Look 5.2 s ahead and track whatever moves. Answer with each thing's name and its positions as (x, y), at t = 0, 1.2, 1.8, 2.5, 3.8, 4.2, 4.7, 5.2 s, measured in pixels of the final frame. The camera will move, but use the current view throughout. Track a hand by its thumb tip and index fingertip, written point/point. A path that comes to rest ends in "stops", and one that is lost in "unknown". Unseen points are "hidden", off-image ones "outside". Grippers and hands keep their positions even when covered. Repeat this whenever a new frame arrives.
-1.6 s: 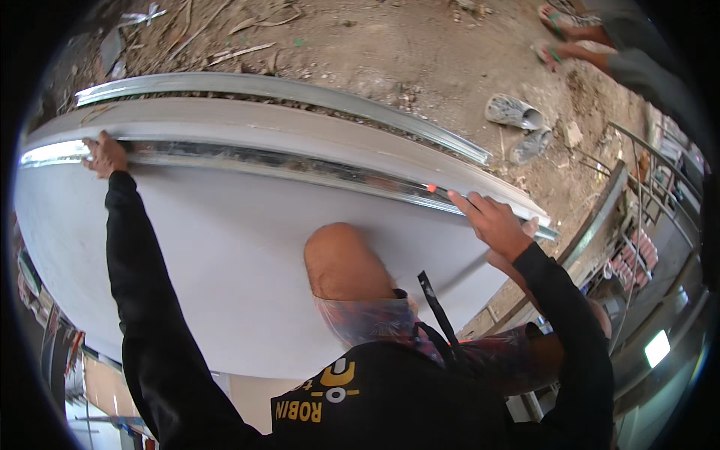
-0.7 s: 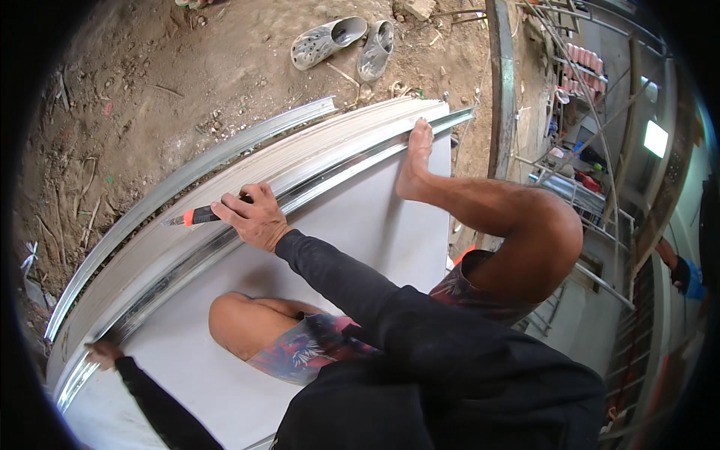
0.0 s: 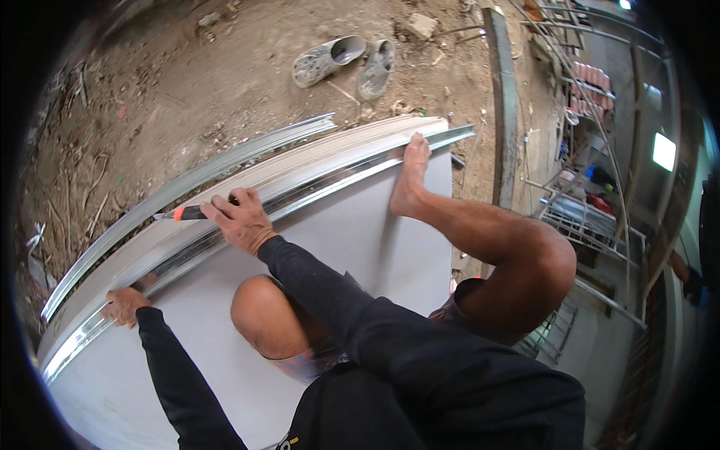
orange and black utility knife: (196, 211) (216, 178) (186, 244) (293, 190) (194, 239) (309, 182) (389, 151) (313, 145)
long shiny metal channel: (137, 292) (146, 279) (141, 295) (144, 293) (141, 289) (141, 295) (136, 297) (130, 318)
left hand: (113, 290)/(109, 303) (109, 295)/(102, 306) (110, 299)/(104, 315) (109, 299)/(107, 307) (108, 297)/(103, 312) (107, 301)/(106, 312) (105, 303)/(107, 315) (97, 316)/(98, 323)
right hand: (223, 219)/(205, 206) (234, 195)/(222, 176) (209, 237)/(188, 230) (329, 183)/(300, 176) (226, 226)/(196, 227) (344, 174)/(312, 172) (419, 148)/(393, 141) (336, 156)/(332, 140)

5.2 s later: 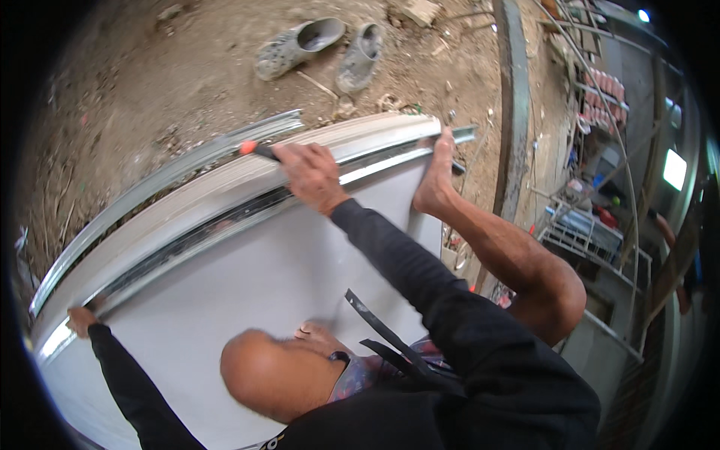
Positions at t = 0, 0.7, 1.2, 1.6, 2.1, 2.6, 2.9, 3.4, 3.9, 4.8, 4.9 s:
orange and black utility knife: (267, 152) (283, 144) (356, 157) (345, 166) (330, 171) (394, 154) (416, 149) (420, 150) (397, 152) (348, 166) (350, 165)
long shiny metal channel: (101, 306) (156, 253) (156, 258) (154, 262) (153, 262) (149, 266) (148, 268) (148, 273) (152, 269) stops
left hand: (71, 302)/(73, 308) (121, 254)/(113, 271) (120, 263)/(114, 274) (120, 263)/(113, 272) (119, 266)/(110, 277) (116, 265)/(109, 278) (118, 268)/(115, 277) (117, 270)/(115, 276) (121, 267)/(117, 277) (120, 268)/(113, 281) (120, 269)/(113, 282)
right hand: (297, 166)/(289, 147) (304, 164)/(297, 139) (386, 160)/(364, 146) (378, 164)/(357, 153) (364, 167)/(339, 157) (426, 155)/(406, 143) (445, 151)/(425, 140) (449, 151)/(431, 141) (431, 153)/(410, 140) (383, 162)/(361, 154) (386, 162)/(364, 154)

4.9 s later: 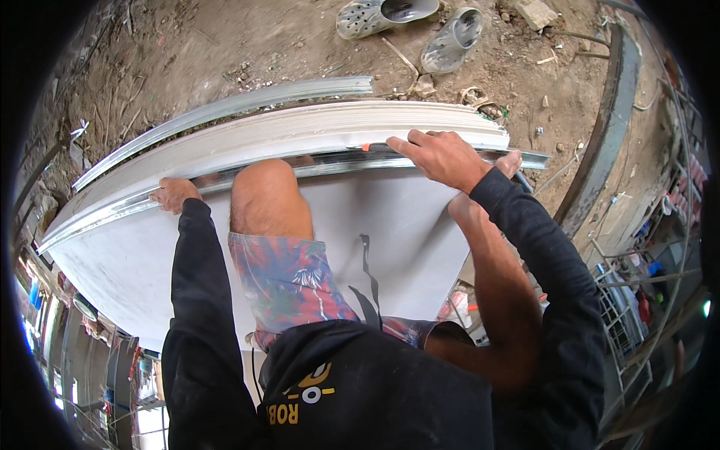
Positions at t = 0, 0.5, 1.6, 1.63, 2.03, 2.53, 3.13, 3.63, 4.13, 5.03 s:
orange and black utility knife: (381, 147) (472, 148) (508, 153) (508, 153) (582, 150) (417, 148) (392, 146) (487, 148) (591, 141) (380, 160)
long shiny metal channel: (195, 187) (190, 188) (182, 196) (182, 195) (180, 196) (190, 189) (190, 192) (186, 195) stops
left hand: (164, 182)/(156, 190) (164, 183)/(160, 185) (154, 185)/(154, 193) (154, 185)/(155, 193) (156, 188)/(154, 193) (162, 183)/(160, 187) (163, 185)/(161, 187) (158, 187)/(155, 191) (159, 191)/(156, 195) (189, 182)/(178, 193)
right hand: (421, 155)/(398, 141) (502, 159)/(484, 141) (533, 160)/(517, 144) (533, 160)/(517, 144) (599, 168)/(593, 148) (448, 157)/(433, 140) (426, 155)/(408, 139) (517, 158)/(499, 142) (603, 160)/(599, 140) (373, 182)/(374, 161)

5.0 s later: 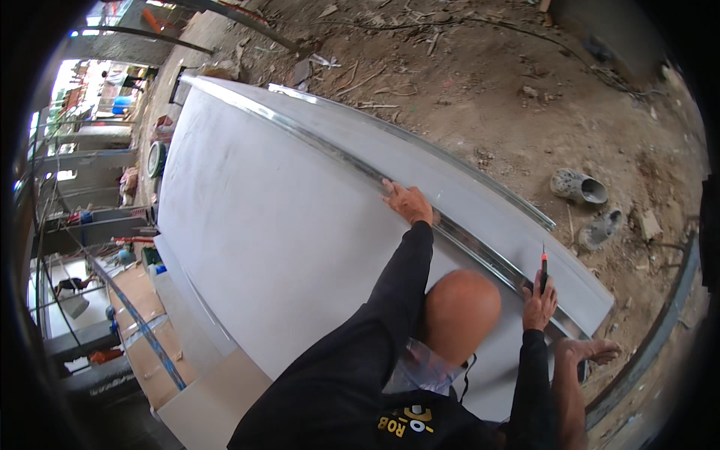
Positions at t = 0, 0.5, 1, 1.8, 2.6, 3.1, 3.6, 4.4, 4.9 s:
orange and black utility knife: (543, 274) (539, 286) (515, 299) (665, 325) (607, 396) (616, 386) (617, 385) hidden hidden
long shiny metal channel: (388, 187) (373, 212) (367, 225) (378, 236) stops
left hand: (408, 184)/(388, 181) (381, 203)/(369, 207) (377, 210)/(368, 191) (378, 195)/(363, 167) (364, 274)/(357, 247) (382, 336)/(375, 311) (400, 321)/(402, 300) (623, 239)/(611, 236) (595, 269)/(587, 263)
right hand: (526, 290)/(541, 272) (528, 302)/(534, 285) (521, 315)/(523, 305) (663, 321)/(654, 328) (600, 394)/(602, 397) (607, 385)/(615, 390) (607, 385)/(614, 389) (635, 379)/(643, 381) (689, 279)/(687, 275)

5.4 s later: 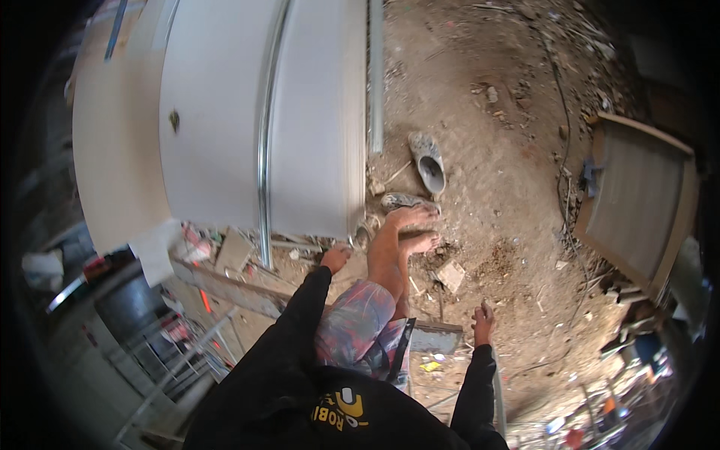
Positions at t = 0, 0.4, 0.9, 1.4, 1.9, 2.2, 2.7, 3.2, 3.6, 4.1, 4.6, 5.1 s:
large white drywall sheet: (242, 73) (242, 73) (243, 154) (239, 49) (238, 49) (251, 51) (254, 56) (250, 65) (253, 87) (259, 124) (263, 146) (264, 152)
left hand: (345, 252)/(346, 245) (331, 236)/(331, 234) (324, 234)/(322, 234) (325, 247)/(320, 246) (321, 243)/(327, 243) (357, 248)/(366, 243) (367, 242)/(380, 233) (359, 242)/(373, 233) (344, 252)/(359, 242) (385, 254)/(369, 245) (384, 260)/(375, 249) (382, 260)/(376, 250)
right hand: (479, 309)/(481, 304) (448, 293)/(453, 286) (377, 235)/(383, 227) (349, 178)/(352, 181) (348, 177)/(352, 178) (389, 167)/(392, 166) (372, 92)/(374, 95) (363, 115)/(368, 114) (380, 124)/(374, 127) (378, 130)/(375, 134) (379, 166)/(378, 171) (380, 188)/(381, 196)

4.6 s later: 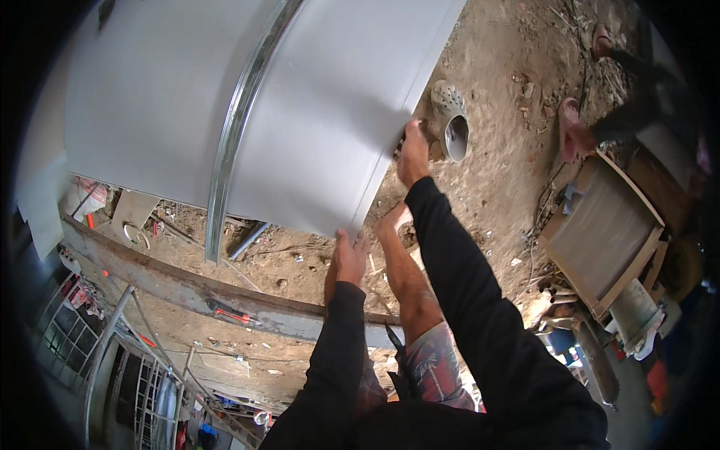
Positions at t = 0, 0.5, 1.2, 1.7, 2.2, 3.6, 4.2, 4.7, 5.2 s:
large white drywall sheet: (225, 39) (224, 49) outside stops
left hand: (362, 239)/(354, 225) (362, 240)/(354, 226) (271, 111)/(241, 95) (200, 75)/(188, 62) (232, 42)/(204, 34) (74, 71)/(86, 74) unknown
right hand: (413, 120)/(398, 124) (402, 150)/(385, 157) (412, 194)/(409, 196) (477, 339)/(473, 343) (442, 25)/(445, 37) outside/(543, 14) unknown

